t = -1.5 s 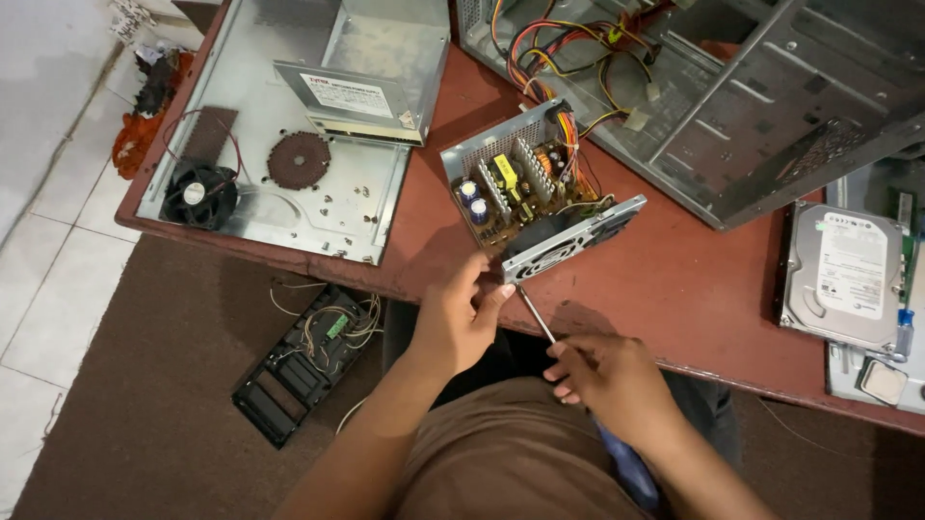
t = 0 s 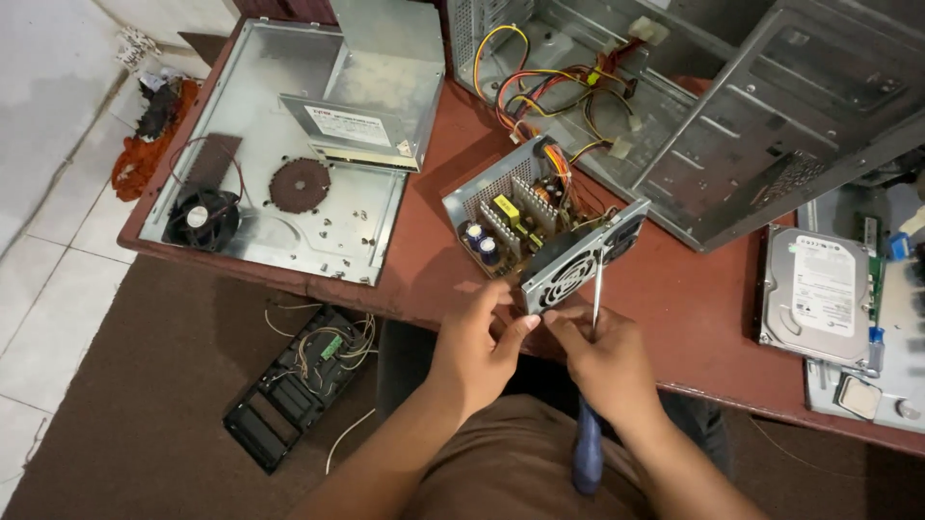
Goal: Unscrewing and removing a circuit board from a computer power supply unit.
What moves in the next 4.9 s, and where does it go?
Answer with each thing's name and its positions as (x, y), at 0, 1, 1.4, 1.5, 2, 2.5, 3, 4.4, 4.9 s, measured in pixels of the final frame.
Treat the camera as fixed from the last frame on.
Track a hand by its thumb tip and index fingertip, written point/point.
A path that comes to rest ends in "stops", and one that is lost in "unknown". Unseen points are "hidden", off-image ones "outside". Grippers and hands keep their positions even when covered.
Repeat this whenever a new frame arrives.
blue-handled screwdriver: (591, 373) (589, 364) (579, 350) (581, 350) (594, 385) (559, 403) (551, 411) (632, 397) (604, 393)
open power supply unit with circuit board: (538, 227) (541, 230) (542, 229) (542, 226) (540, 229) (540, 229) (540, 229) (533, 209) (521, 209)
left hand: (537, 314)/(516, 288) (535, 320)/(521, 295) (529, 321)/(514, 294) (527, 318)/(512, 290) (528, 364)/(525, 324) (394, 302)/(404, 306) (464, 269)/(462, 253) (543, 273)/(560, 253) unknown
right hand: (553, 318)/(548, 324) (542, 319)/(559, 337) (544, 316)/(559, 336) (546, 314)/(556, 325) (539, 362)/(540, 366) (510, 381)/(490, 393) (499, 392)/(484, 407) (603, 446)/(585, 395) (592, 417)/(577, 424)

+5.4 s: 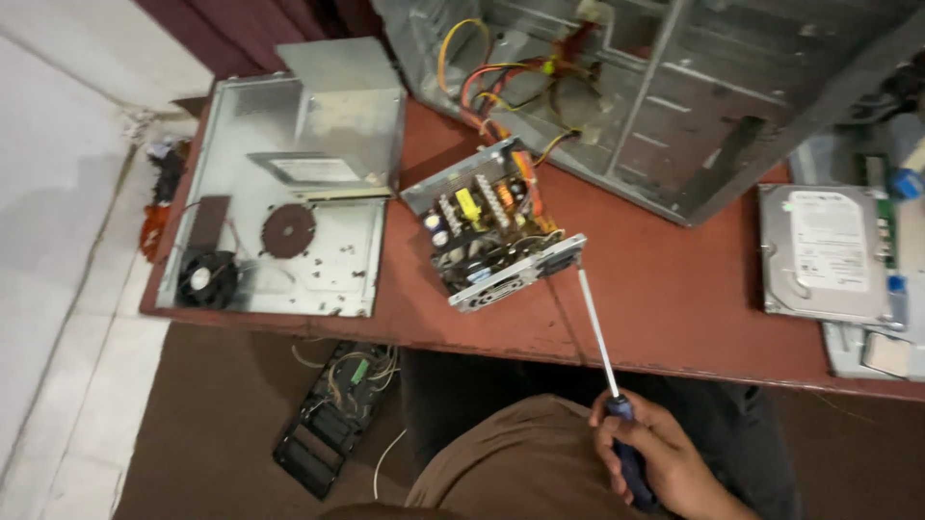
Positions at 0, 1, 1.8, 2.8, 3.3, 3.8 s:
blue-handled screwdriver: (613, 387) (615, 380) (651, 373) (652, 367) (647, 355) (646, 351)
open power supply unit with circuit board: (490, 228) (490, 228) (474, 214) stops
left hand: outside (668, 500)/outside (525, 265)/(563, 219) (523, 264)/(557, 226) stops
right hand: (608, 416)/(594, 422) (615, 408)/(594, 425) (667, 365)/(662, 419) (644, 361)/(629, 379) (627, 345)/(645, 348) (611, 329)/(628, 336)

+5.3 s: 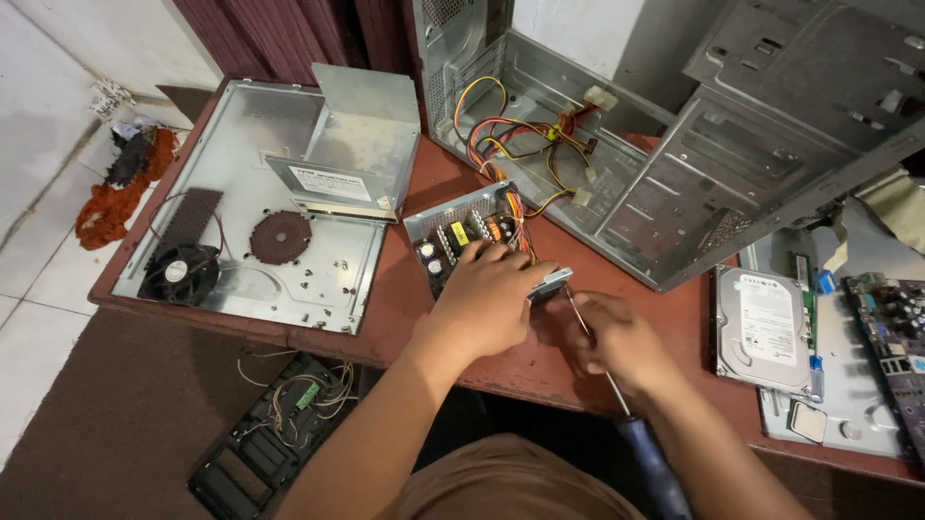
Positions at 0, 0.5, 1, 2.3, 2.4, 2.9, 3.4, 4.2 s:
blue-handled screwdriver: (622, 404) (620, 404) (619, 407) (618, 403) (605, 394) (592, 383) (591, 382) (601, 382)
right hand: (572, 300)/(554, 315) (563, 304)/(561, 315) (565, 308)/(566, 315) (573, 300)/(566, 300) stops

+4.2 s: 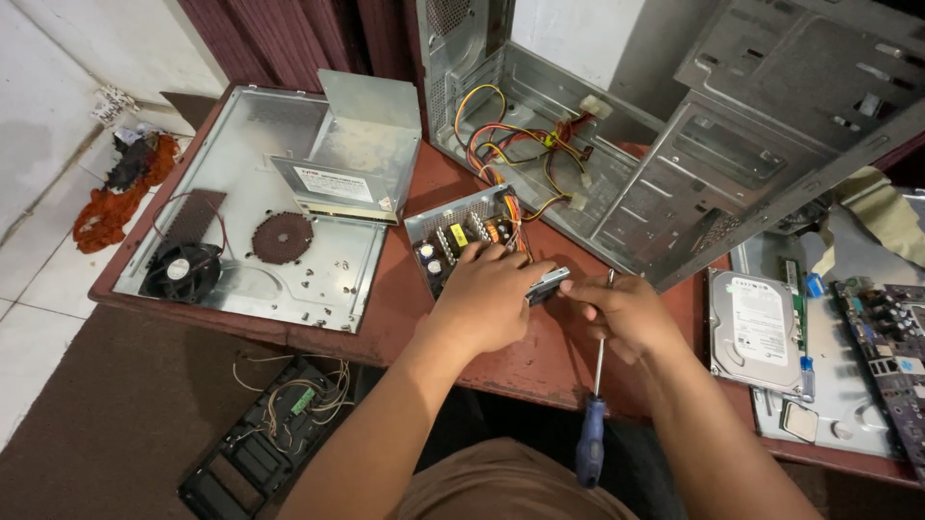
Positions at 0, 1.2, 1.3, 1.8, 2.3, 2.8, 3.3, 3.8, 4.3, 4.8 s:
blue-handled screwdriver: (598, 381) (609, 384) (608, 383) (603, 382) (599, 380) (647, 390) (623, 438) (557, 430) (559, 418) (561, 418)
left hand: (522, 300)/(552, 268) (522, 300)/(550, 268) (523, 299)/(551, 267) (521, 300)/(548, 267) (521, 299)/(549, 268) (520, 299)/(549, 268) (523, 301)/(552, 265) (533, 301)/(546, 254) (535, 272)/(540, 272) (534, 272)/(539, 269)
right hand: (562, 285)/(567, 294) (575, 292)/(574, 300) (571, 287)/(570, 298) (563, 284)/(572, 292) (560, 288)/(572, 292) (614, 293)/(626, 300) (640, 322)/(617, 333) (546, 464)/(531, 440) (554, 432)/(557, 477) (555, 428)/(557, 466)

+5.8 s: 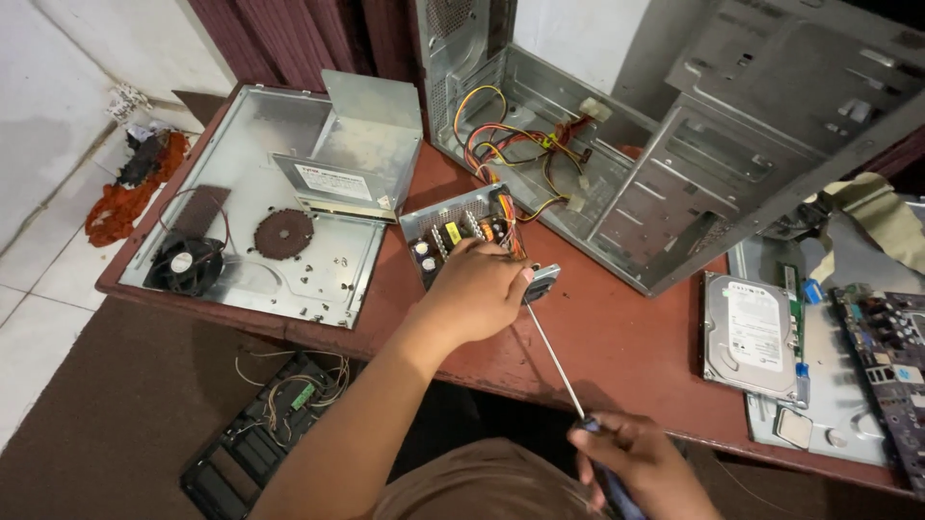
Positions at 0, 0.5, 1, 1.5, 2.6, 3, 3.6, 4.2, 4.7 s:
blue-handled screwdriver: (582, 415) (594, 407) (561, 411) (574, 405) (577, 411) (580, 410) (581, 407) (582, 411) (585, 396)
right hand: (575, 432)/(569, 440) (577, 423)/(606, 431) (544, 403)/(553, 424) (549, 388)/(536, 377) (555, 370)/(547, 386) (549, 354)/(551, 385) (532, 336)/(537, 357) (536, 326)/(530, 332) (529, 327)/(528, 326)

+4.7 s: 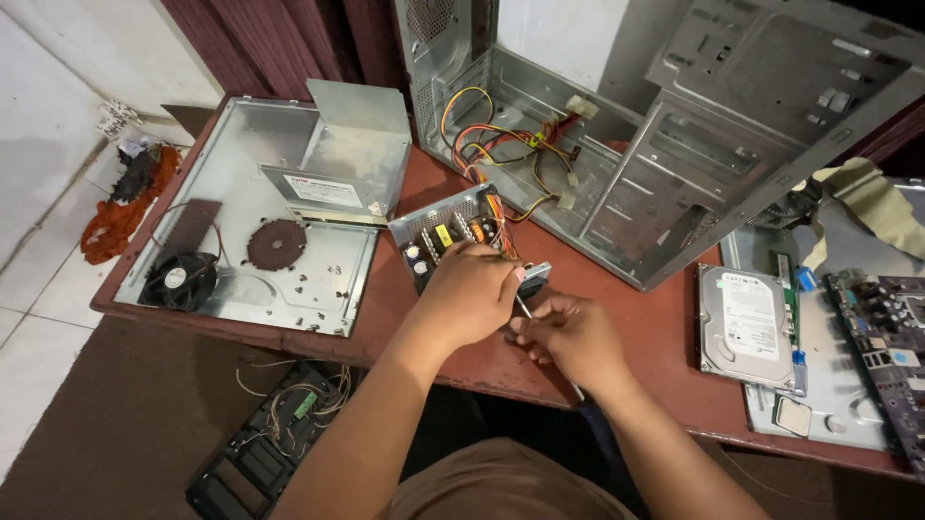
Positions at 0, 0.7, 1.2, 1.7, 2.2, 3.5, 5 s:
blue-handled screwdriver: (581, 396) (568, 433) (555, 452) (560, 421) (561, 414) (561, 411) (574, 414)
left hand: (518, 275)/(519, 277) (540, 319)/(540, 304) (527, 343)/(533, 320) (493, 298)/(496, 294) (490, 303)/(507, 275) (488, 304)/(518, 273) (489, 304)/(517, 272)
right hand: (522, 328)/(522, 328) (556, 324)/(554, 345) (546, 484)/(521, 459) (572, 440)/(549, 472) (570, 426)/(550, 457) (568, 423)/(550, 453) (579, 422)/(563, 453)

